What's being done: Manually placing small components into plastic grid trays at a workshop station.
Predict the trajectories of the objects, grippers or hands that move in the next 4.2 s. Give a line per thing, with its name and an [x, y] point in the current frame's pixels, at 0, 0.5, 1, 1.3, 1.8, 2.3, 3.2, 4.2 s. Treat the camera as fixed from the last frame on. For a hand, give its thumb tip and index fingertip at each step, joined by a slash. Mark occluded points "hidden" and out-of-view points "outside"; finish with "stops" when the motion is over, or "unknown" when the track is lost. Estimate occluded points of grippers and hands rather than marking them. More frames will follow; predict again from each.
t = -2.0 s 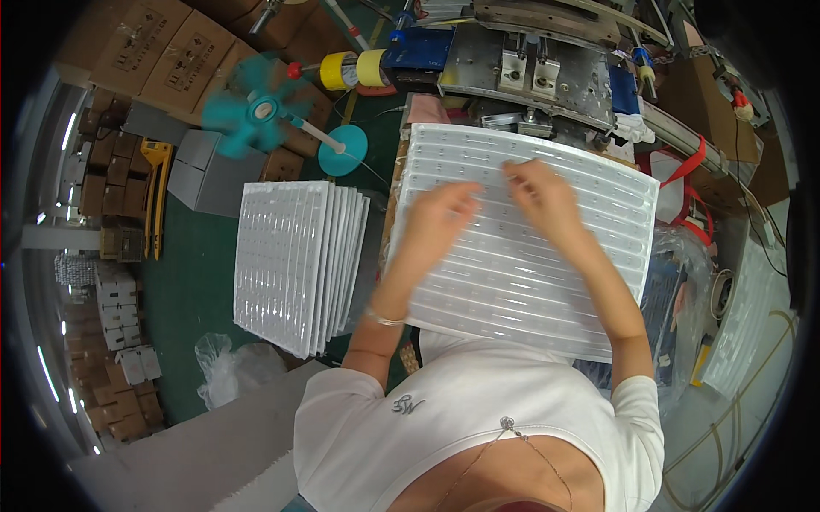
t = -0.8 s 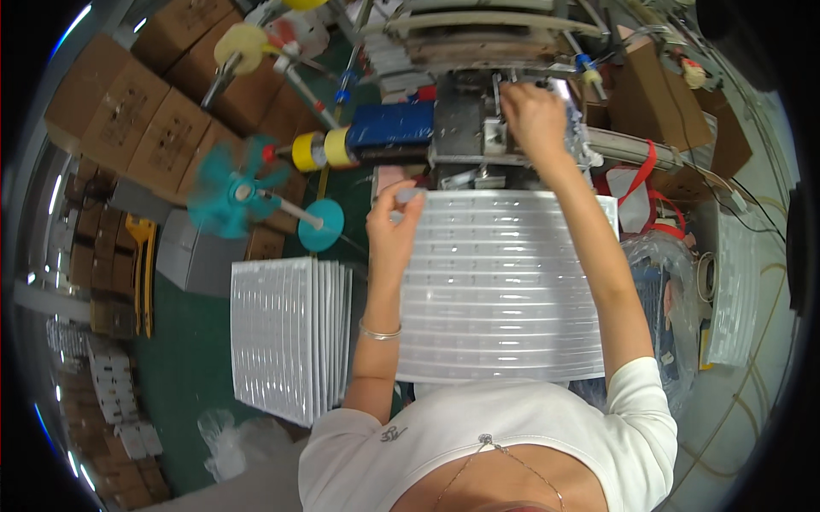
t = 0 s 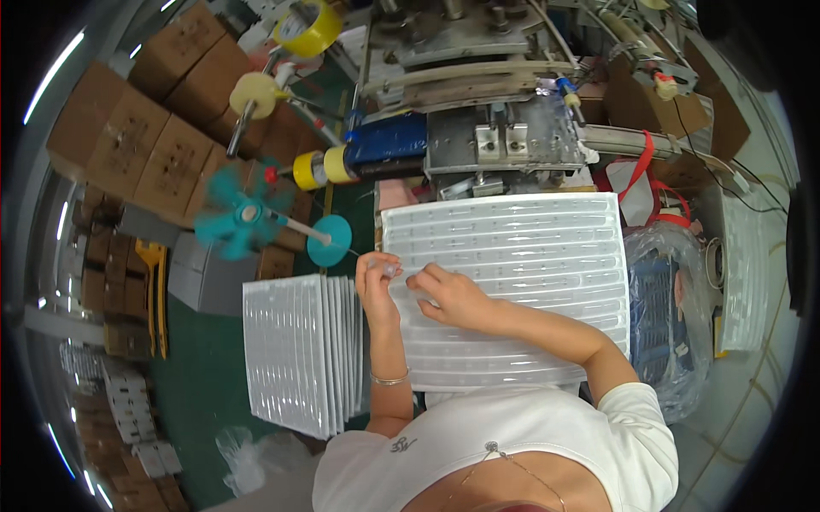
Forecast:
small clear plastic tube: [500, 118] [500, 118] [475, 99] [433, 206] [407, 302] hidden hidden hidden
small clear plastic tube: [419, 289] [511, 193] [525, 121] [502, 97] [493, 110] [493, 110] [470, 96] [405, 238]
small clear plastic tube: hidden hidden hidden hidden [437, 299] [480, 256] [520, 133] [502, 115]
left hand: [382, 259]/[385, 254] [445, 215]/[447, 196] [489, 126]/[478, 109] [447, 208]/[442, 186] [405, 312]/[402, 299] [433, 315]/[437, 299] [482, 126]/[473, 104] [383, 225]/[398, 213]
right hand: [428, 302]/[417, 286] [513, 205]/[506, 188] [521, 140]/[526, 119] [498, 109]/[499, 94] [458, 303]/[440, 293] [477, 268]/[474, 252] [523, 149]/[524, 129] [475, 308]/[466, 305]

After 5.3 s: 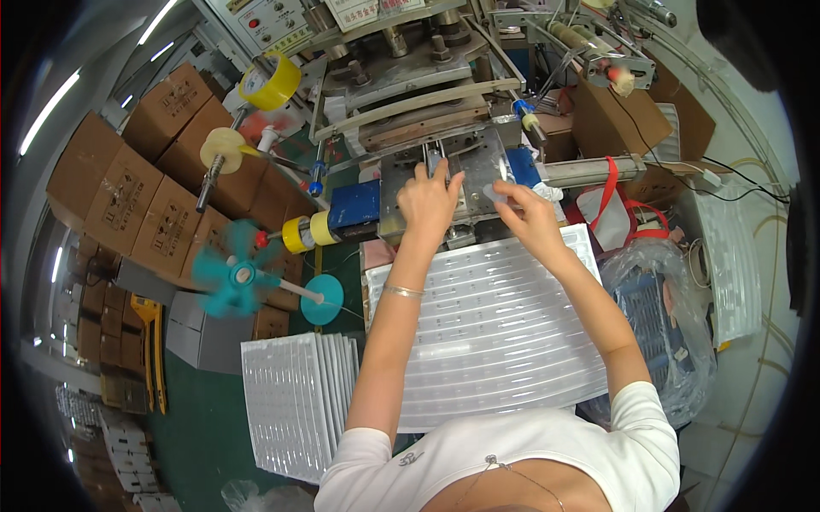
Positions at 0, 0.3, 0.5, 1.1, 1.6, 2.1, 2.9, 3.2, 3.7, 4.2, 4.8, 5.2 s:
small clear plastic tube: [434, 164] [455, 190] [413, 246] [426, 344] [449, 347] hidden hidden hidden hidden hidden hidden hidden
small clear plastic tube: [495, 195] [467, 169] [461, 155] [457, 177] [457, 177] [457, 177] [460, 164] [418, 240] [415, 282] [402, 303] hidden hidden
small clear plastic tube: hidden hidden hidden hidden [468, 345] [485, 305] [492, 169] [471, 158] [460, 177] stops
small clear plastic tube: hidden hidden hidden hidden hidden hidden hidden hidden [488, 343] [485, 309] [502, 226] [476, 171]
left hand: [458, 180]/[440, 162] [461, 198]/[452, 181] [422, 251]/[412, 235] [427, 345]/[422, 333] [435, 359]/[447, 342] [466, 353]/[471, 341] [481, 182]/[471, 168] [426, 245]/[418, 226] [408, 277]/[423, 272] [391, 291]/[393, 284] [439, 231]/[438, 216] [469, 185]/[459, 172]
right hand: [500, 208]/[497, 189] [477, 177]/[475, 163] [468, 169]/[465, 158] [480, 275]/[471, 264] [486, 352]/[481, 348] [488, 311]/[488, 299] [497, 178]/[498, 160] [473, 169]/[472, 153] [499, 349]/[487, 340] [489, 325]/[480, 311] [510, 242]/[503, 223] [482, 182]/[482, 167]

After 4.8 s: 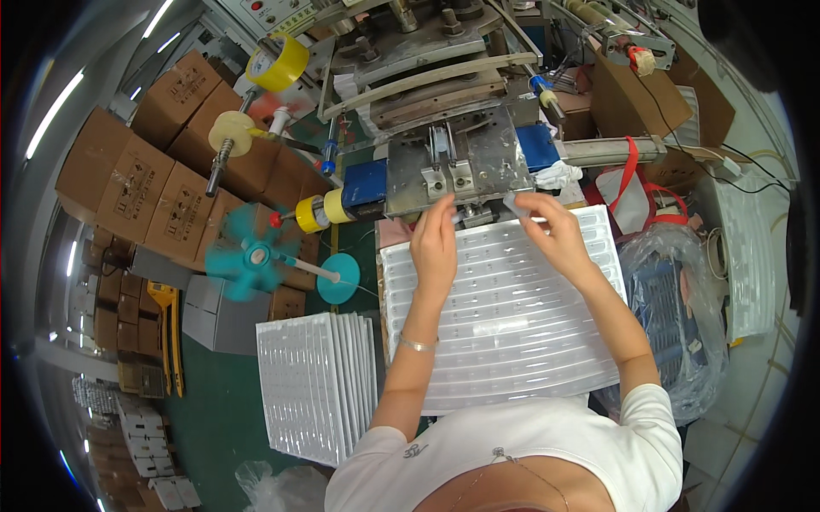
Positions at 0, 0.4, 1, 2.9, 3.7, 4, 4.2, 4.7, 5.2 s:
small clear plastic tube: [441, 140] [469, 150] [481, 316] hidden hidden hidden hidden hidden hidden
small clear plastic tube: [515, 205] [486, 147] [473, 136] [458, 261] [457, 268] [442, 275] [459, 282] hidden hidden
small clear plastic tube: hidden hidden hidden [470, 135] [472, 155] [472, 155] [472, 155] [472, 155] [488, 222]
small clear plastic tube: hidden hidden hidden hidden [549, 315] [577, 256] [554, 232] [554, 197] [472, 133]
left hand: [449, 211]/[448, 195] [480, 163]/[469, 149] [485, 332]/[482, 324] [455, 250]/[463, 249] [441, 261]/[458, 260] [428, 269]/[437, 262] [457, 282]/[462, 268] [465, 188]/[451, 167] [497, 233]/[486, 214]
right hand: [523, 221]/[516, 202] [493, 159]/[493, 144] [512, 241]/[505, 228] [487, 147]/[486, 130] [561, 324]/[549, 322] [572, 267]/[572, 258] [553, 241]/[557, 226] [559, 210]/[551, 190] [476, 145]/[473, 134]

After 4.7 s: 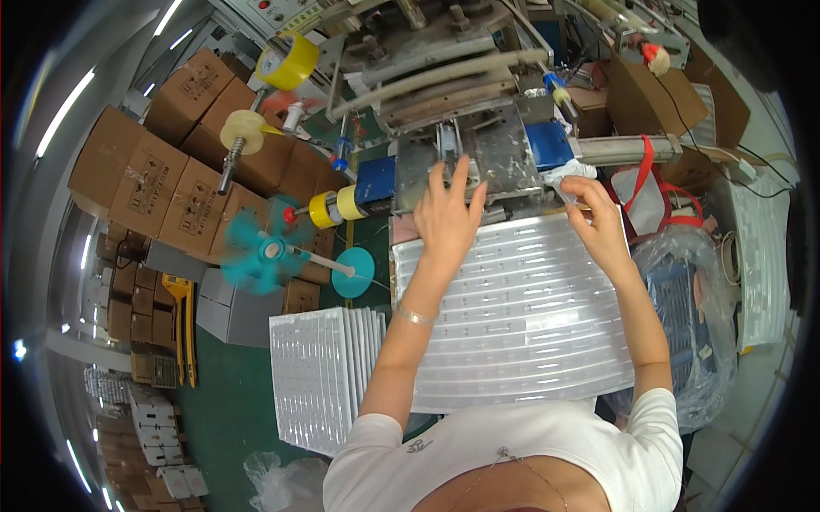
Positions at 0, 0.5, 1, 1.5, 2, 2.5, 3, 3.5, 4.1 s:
small clear plastic tube: [448, 140] [497, 223] [541, 311] [558, 311] hidden hidden hidden hidden hidden
small clear plastic tube: [566, 195] [483, 129] [484, 139] [484, 139] [484, 139] [474, 132] [436, 227] [469, 234] [469, 251]
small clear plastic tube: hidden hidden hidden [581, 311] [595, 242] [536, 165] [495, 134] [486, 140] [486, 140]
left hand: [476, 185]/[462, 164] [508, 230]/[497, 212] [535, 327]/[544, 314] [554, 325]/[556, 311] [562, 320]/[568, 301] [495, 144]/[482, 127] [434, 224]/[436, 217] [457, 228]/[464, 223] [472, 255]/[479, 244]
right hand: [570, 208]/[563, 188] [487, 141]/[484, 130] [569, 178]/[568, 162] [592, 319]/[581, 314] [596, 252]/[592, 233] [541, 177]/[533, 157] [501, 151]/[503, 132] [602, 277]/[591, 264] [575, 265]/[574, 246]

